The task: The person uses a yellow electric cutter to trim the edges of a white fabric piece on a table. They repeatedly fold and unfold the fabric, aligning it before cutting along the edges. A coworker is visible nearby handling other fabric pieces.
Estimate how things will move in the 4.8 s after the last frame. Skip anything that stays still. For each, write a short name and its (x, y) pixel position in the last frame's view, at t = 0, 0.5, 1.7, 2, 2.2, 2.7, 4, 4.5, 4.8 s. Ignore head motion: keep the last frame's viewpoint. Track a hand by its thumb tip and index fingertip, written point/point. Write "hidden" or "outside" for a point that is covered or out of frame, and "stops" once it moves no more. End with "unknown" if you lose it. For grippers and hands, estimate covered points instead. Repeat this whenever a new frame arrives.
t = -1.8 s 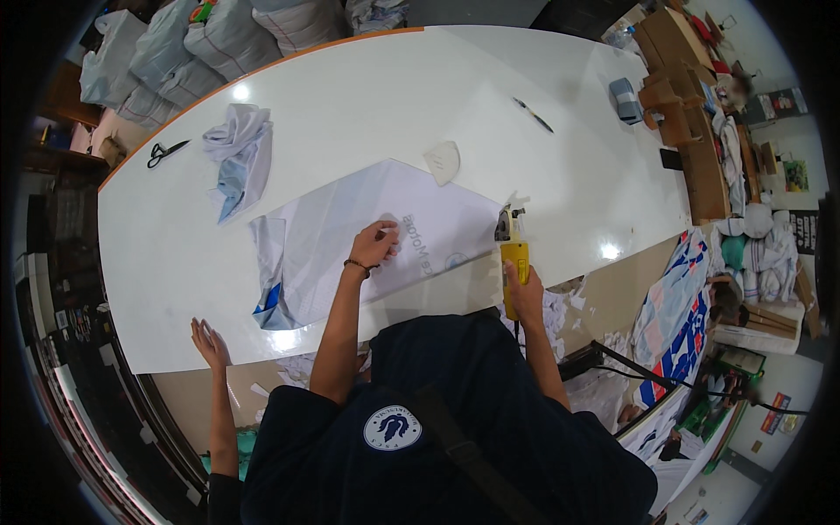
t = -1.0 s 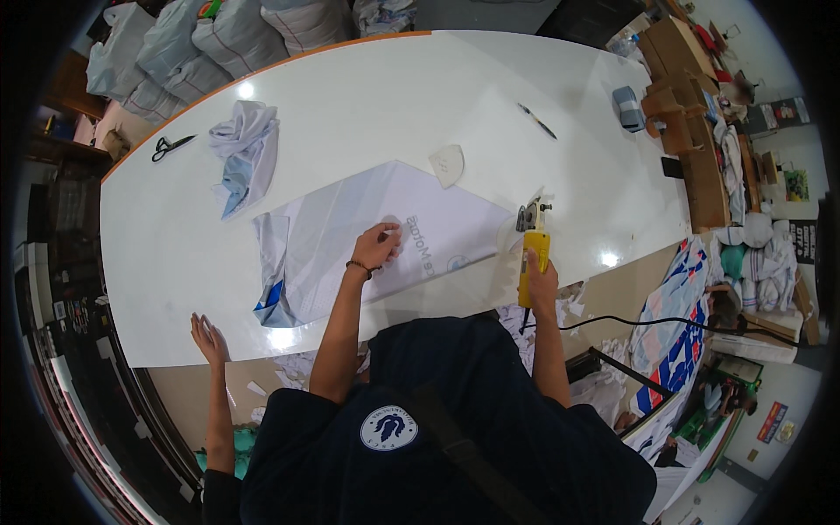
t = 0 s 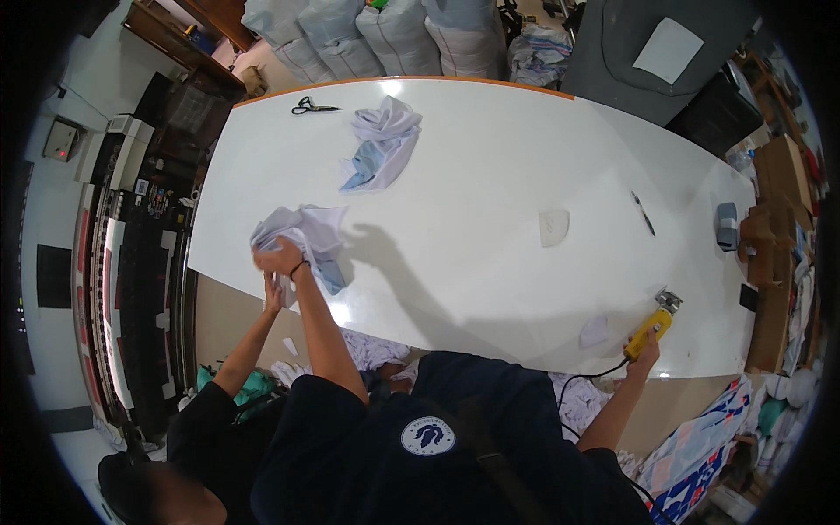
yellow electric cutter: (655, 325) (686, 311) (691, 316) stops
white and blue printed fabric panel: (382, 142) (395, 135) (403, 225) (447, 193) (494, 201) (568, 212) (562, 323) (563, 308) (627, 220)
translucent curved template: (554, 227) (554, 227) (554, 227) (554, 227) (554, 227) hidden (472, 193) (364, 217) (364, 217)
left hand: (277, 237)/(262, 243) (396, 184)/(388, 175) (366, 164)/(379, 164) (420, 130)/(413, 139) (445, 143)/(411, 140) (462, 74)/(439, 40) (469, 228)/(473, 205) (541, 341)/(541, 316) (614, 258)/(586, 206)
right hand: (651, 327)/(646, 332) (678, 320)/(684, 330) (488, 245)/(497, 213) (475, 189)/(489, 148) (575, 149)/(555, 134) (716, 190)/(695, 192) (687, 340)/(683, 327) (702, 307)/(695, 286) (755, 272)/(750, 255)

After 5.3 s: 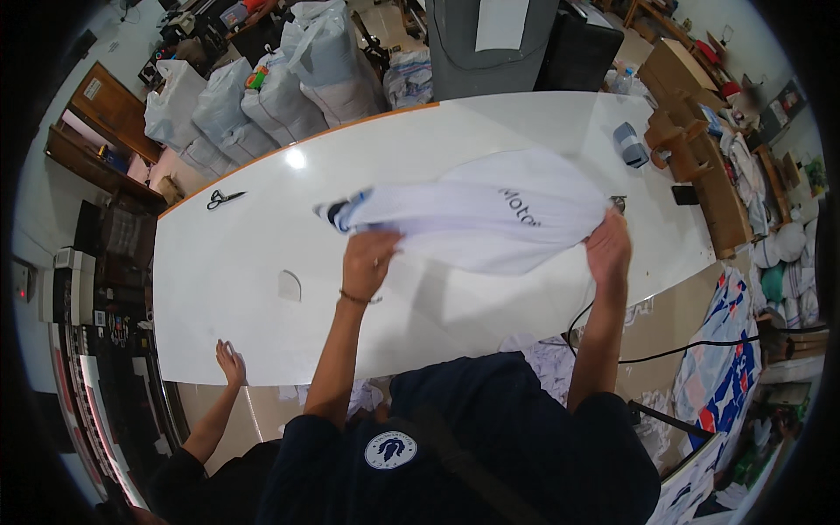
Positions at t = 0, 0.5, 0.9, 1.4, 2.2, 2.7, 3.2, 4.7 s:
white and blue printed fabric panel: (479, 217) (439, 268) (436, 265) (446, 234) (443, 250) (439, 269) (417, 257) (422, 251)
left hand: (396, 250)/(398, 240) (426, 319)/(424, 305) (460, 315)/(451, 289) (336, 214)/(340, 195) (313, 355)/(323, 333) (316, 336)/(323, 326) (333, 265)/(324, 253) (347, 233)/(331, 224)
right hand: (615, 211)/(598, 198) (494, 308)/(496, 292) (496, 286)/(496, 285) (582, 171)/(577, 174) (553, 307)/(552, 301) (544, 292)/(548, 291) (500, 220)/(507, 215) (476, 192)/(482, 186)

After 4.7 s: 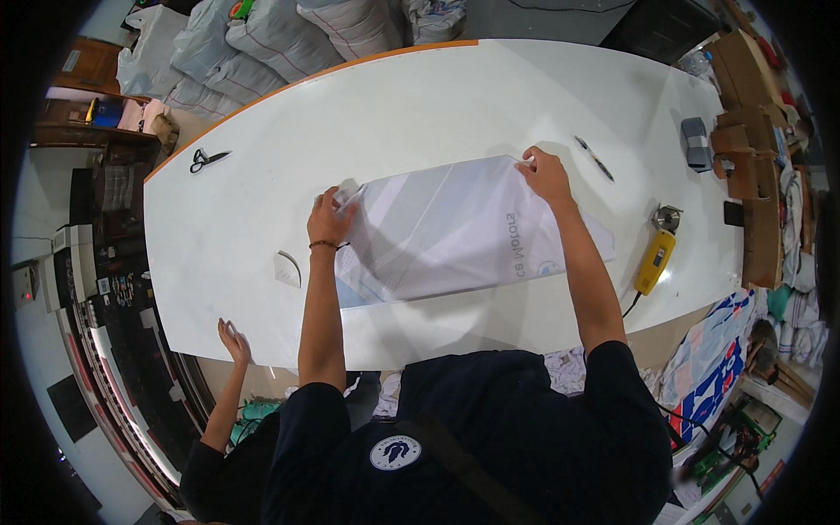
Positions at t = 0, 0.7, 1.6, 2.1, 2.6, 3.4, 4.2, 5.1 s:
left hand: (357, 205)/(336, 191) (364, 229)/(330, 201) (421, 267)/(407, 214) (485, 259)/(488, 231) (523, 279)/(528, 271) (525, 274)/(528, 262) (464, 210)/(447, 180) (265, 278)/(252, 269)
right hand: (519, 168)/(527, 160) (598, 243)/(607, 225) (563, 248)/(575, 234) (598, 257)/(612, 258) (606, 256)/(607, 258) (602, 259)/(605, 263) (557, 270)/(585, 249) (623, 283)/(628, 279)

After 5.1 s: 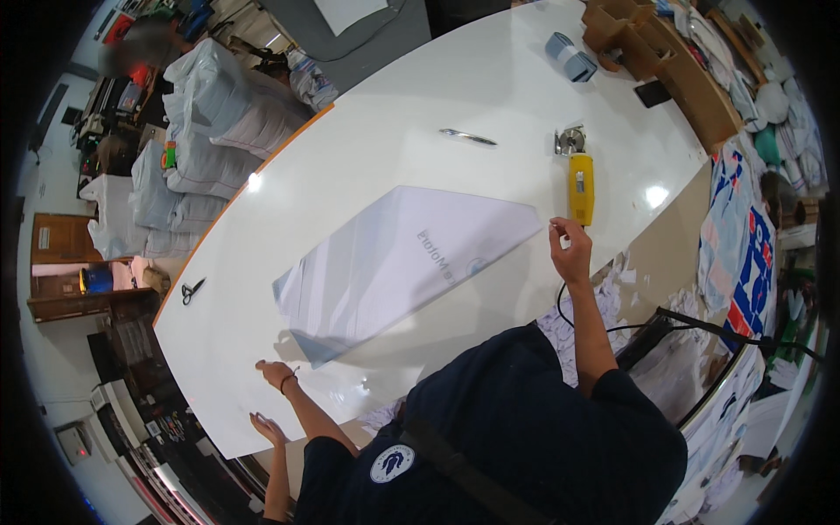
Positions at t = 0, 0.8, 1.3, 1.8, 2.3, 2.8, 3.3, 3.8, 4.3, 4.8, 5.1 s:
translucent curved template: (272, 358) (534, 226) (530, 222) (528, 222) (529, 220) (525, 219) (525, 221) (525, 219) (525, 218) (525, 216) (531, 213)
black and clear pen: (469, 136) (469, 136) (469, 136) (469, 136) (469, 136) (469, 136) (481, 156) (514, 223) (513, 220) (530, 159) (510, 126)
left hand: (271, 363)/(259, 360) (507, 243)/(502, 233) (504, 235)/(499, 227) (501, 237)/(500, 229) (510, 237)/(510, 226) (522, 255)/(522, 238) (537, 256)/(529, 233) (546, 257)/(535, 242) (546, 257)/(533, 236) (533, 243)/(529, 232) (534, 236)/(534, 222)
right hand: (553, 229)/(555, 222) (536, 235)/(540, 230) (532, 232)/(538, 228) (532, 232)/(538, 228) (533, 231)/(539, 226) (492, 152)/(497, 140) (476, 175)/(483, 177) (514, 238)/(513, 235) (514, 232)/(513, 229) (538, 169)/(534, 166) (528, 132)/(523, 126)

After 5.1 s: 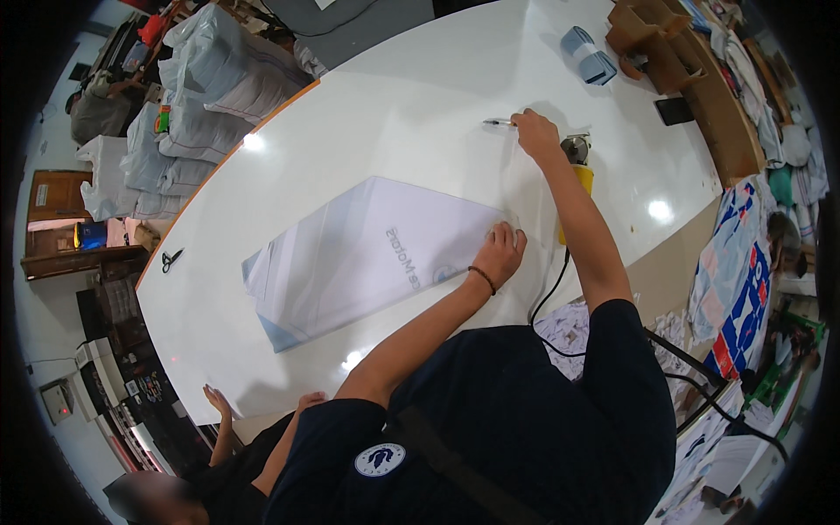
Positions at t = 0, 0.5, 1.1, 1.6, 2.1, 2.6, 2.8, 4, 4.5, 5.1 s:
yellow electric cutter: (583, 181) (577, 191) (575, 293) (514, 324) (502, 311) (493, 305) (488, 298) (498, 265) (583, 231) (604, 189)
white and blue printed fabric panel: (365, 255) (365, 255) (370, 248) (372, 247) (375, 247) (375, 248) (375, 249) (373, 250) (366, 250) (288, 299)
translucent curved template: (512, 220) (463, 179) (452, 169) stops
left hand: (512, 246)/(514, 231) (465, 190)/(459, 166) (265, 329)/(269, 336) (274, 336)/(274, 356) (281, 334)/(275, 356) (284, 334)/(275, 356) (284, 333)/(275, 356) (286, 332)/(276, 355) (287, 338)/(271, 352) (359, 293)/(342, 290)
right hand: (523, 130)/(517, 123) (563, 197)/(587, 193) (564, 312)/(585, 284) (509, 332)/(528, 308) (507, 312)/(524, 294) (502, 302)/(520, 287) (498, 294)/(517, 281) (520, 238)/(529, 241) (594, 205)/(587, 211) (595, 183)/(603, 194)

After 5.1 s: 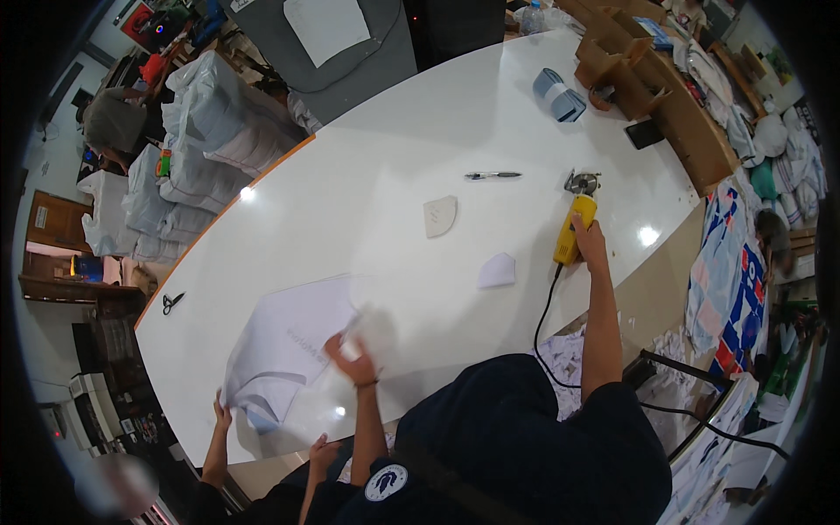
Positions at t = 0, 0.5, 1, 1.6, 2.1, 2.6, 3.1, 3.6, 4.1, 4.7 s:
yellow electric cutter: (579, 218) (588, 195) stops
translucent curved template: (440, 215) (440, 215) (440, 215) (486, 161) hidden hidden hidden hidden hidden hidden
black and clear pen: (493, 175) (493, 175) (493, 175) (493, 175) (493, 175) (478, 175) (615, 157) (708, 121) hidden hidden
left hand: (357, 336)/(341, 333) (494, 302)/(503, 292) (375, 437)/(371, 439) (396, 418)/(392, 424) (400, 410)/(397, 414) (403, 409)/(390, 421) (406, 398)/(393, 414) (408, 399)/(393, 415) (413, 399)/(397, 416) (411, 406)/(392, 422)
right hand: (575, 215)/(585, 225) (587, 208)/(586, 217) (572, 203)/(574, 205) (500, 168)/(498, 149) (614, 115)/(611, 112) (478, 188)/(480, 184) (630, 145)/(615, 152) (703, 108)/(679, 103) (638, 31)/(659, 42) (633, 89)/(641, 100)

